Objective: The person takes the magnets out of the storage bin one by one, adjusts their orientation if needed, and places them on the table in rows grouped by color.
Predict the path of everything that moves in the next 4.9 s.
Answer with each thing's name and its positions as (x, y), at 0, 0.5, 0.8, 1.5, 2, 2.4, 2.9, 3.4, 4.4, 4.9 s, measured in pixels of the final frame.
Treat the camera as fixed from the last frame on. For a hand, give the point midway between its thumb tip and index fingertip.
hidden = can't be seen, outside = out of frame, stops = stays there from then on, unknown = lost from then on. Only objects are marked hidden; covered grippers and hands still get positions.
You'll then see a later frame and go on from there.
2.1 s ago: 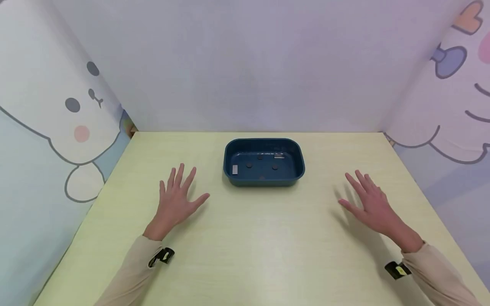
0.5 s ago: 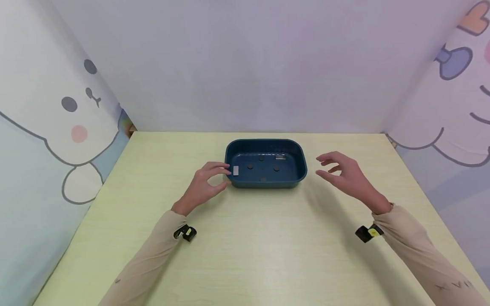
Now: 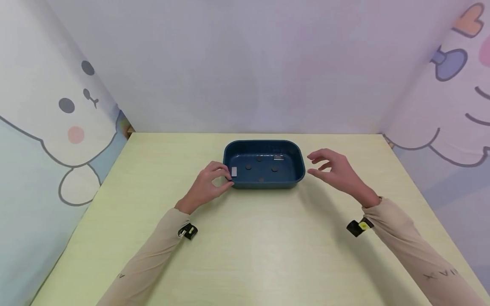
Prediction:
right hand: (311, 165) (301, 162) (293, 163) (277, 168) (270, 170) (266, 174) (263, 178) stops

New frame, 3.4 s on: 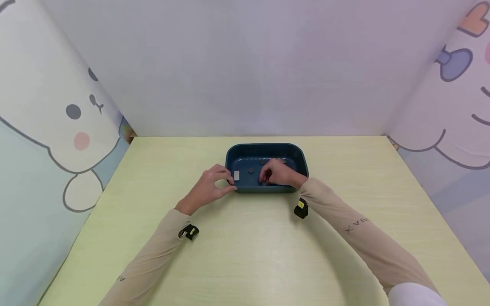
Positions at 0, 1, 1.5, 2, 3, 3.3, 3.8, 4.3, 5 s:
round black magnet: (263, 183) (260, 179) (263, 178) (266, 178) (279, 177) (285, 176) (295, 178) (303, 178) (313, 173)
right hand: (265, 183) (262, 181) (263, 180) (267, 180) (281, 179) (287, 178) (297, 180) (305, 180) (315, 175)

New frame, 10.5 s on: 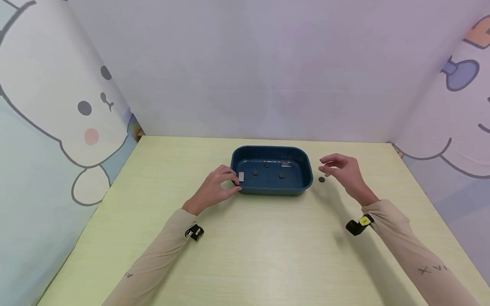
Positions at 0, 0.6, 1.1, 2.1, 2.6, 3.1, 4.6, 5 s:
right hand: (323, 164) (315, 162) (307, 159) (291, 163) (285, 168) (284, 173) (277, 178) (276, 173)

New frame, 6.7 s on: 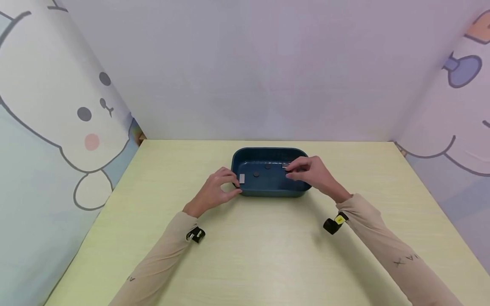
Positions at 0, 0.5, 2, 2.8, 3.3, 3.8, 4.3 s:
round black magnet: (288, 172) (295, 172) (315, 174) (331, 171) (337, 171) stops
right hand: (289, 174) (296, 174) (317, 175) (334, 173) (340, 172) stops

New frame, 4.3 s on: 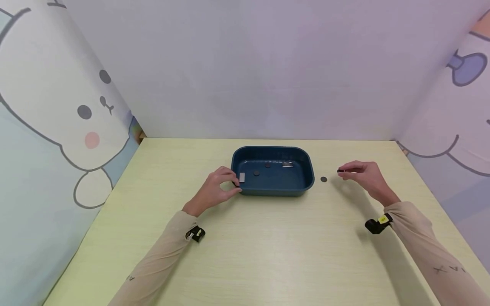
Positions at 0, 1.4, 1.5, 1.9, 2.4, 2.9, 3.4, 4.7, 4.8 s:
right hand: (342, 172) (344, 178) (344, 179) (344, 180) (342, 181) (342, 182) (344, 179) (335, 162) (334, 161)

